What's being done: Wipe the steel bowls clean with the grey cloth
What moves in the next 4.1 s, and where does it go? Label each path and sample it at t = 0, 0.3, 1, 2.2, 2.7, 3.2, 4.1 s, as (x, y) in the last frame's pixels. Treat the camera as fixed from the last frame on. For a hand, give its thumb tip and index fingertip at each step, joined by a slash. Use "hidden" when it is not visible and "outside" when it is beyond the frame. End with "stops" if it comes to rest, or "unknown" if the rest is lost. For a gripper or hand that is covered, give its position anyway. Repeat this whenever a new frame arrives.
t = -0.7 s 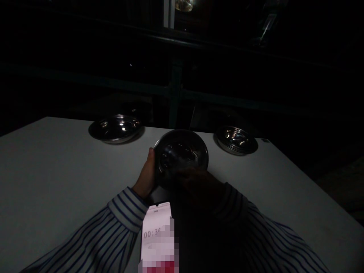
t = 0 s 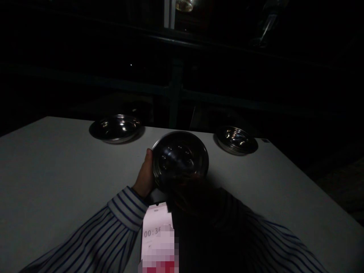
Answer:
grey cloth: (175, 187) (167, 180) (184, 174) (184, 176) (185, 175) (168, 184) (176, 180)
right hand: (174, 195)/(169, 186) (167, 190)/(162, 182) (181, 195)/(175, 185) (179, 198)/(176, 189) (179, 196)/(178, 188) (172, 194)/(165, 185) (178, 195)/(173, 187)

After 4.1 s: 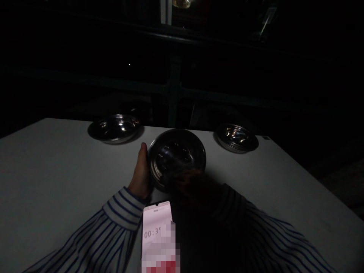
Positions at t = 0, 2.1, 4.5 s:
grey cloth: (175, 179) (166, 184) hidden
right hand: (177, 194)/(173, 186) (170, 190)/(160, 180) unknown

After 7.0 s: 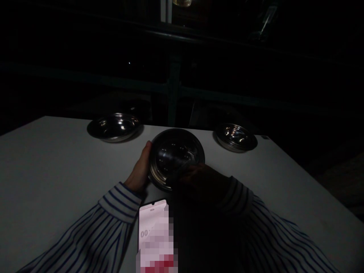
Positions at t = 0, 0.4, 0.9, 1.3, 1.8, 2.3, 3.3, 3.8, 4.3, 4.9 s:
grey cloth: hidden (166, 178) (164, 183) (171, 174) (165, 184) (180, 166) (188, 166) (186, 164) (172, 171) (165, 174)
left hand: (151, 141)/(165, 147) (156, 145)/(172, 150) (149, 144)/(164, 150) (152, 144)/(166, 152) (150, 146)/(162, 151) (151, 142)/(164, 151) (150, 145)/(165, 145) (148, 145)/(164, 145) (148, 144)/(166, 147) (154, 145)/(174, 151)

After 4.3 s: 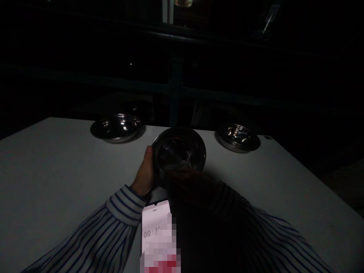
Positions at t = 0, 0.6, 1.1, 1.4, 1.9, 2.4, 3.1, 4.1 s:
steel bowl: (179, 157) (184, 158) (188, 161) (188, 162) (184, 160) (180, 159) (176, 158) (176, 157)
grey cloth: (174, 171) (168, 174) (172, 158) (174, 157) (169, 172) (182, 176) (185, 163) (174, 180)
left hand: (150, 145)/(168, 148) (156, 146)/(176, 152) (162, 149)/(179, 154) (163, 149)/(181, 153) (157, 146)/(173, 151) (153, 144)/(169, 149) (148, 143)/(165, 148) (146, 145)/(162, 150)
right hand: (174, 187)/(163, 180) (167, 184)/(158, 170) (170, 174)/(166, 159) (169, 172)/(165, 159) (167, 191)/(165, 180) (185, 186)/(181, 188) (191, 170)/(187, 166) (170, 193)/(166, 179)

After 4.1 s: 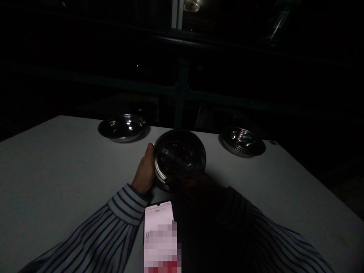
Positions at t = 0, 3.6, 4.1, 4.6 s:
grey cloth: (177, 182) (186, 183) (195, 161) hidden
right hand: (172, 195)/(169, 181) (184, 189)/(180, 187) (191, 174)/(187, 173) unknown

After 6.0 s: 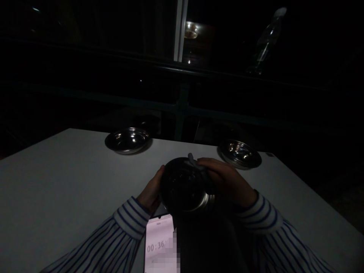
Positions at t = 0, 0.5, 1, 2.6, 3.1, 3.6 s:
grey cloth: (195, 168) (184, 177) (178, 180) hidden (175, 176) (174, 177)
left hand: (168, 164)/(180, 168) (168, 168)/(173, 177) (160, 168)/(165, 175) (162, 170)/(166, 166) stops
right hand: (205, 171)/(194, 166) (192, 181)/(187, 180) (183, 186)/(178, 181) unknown

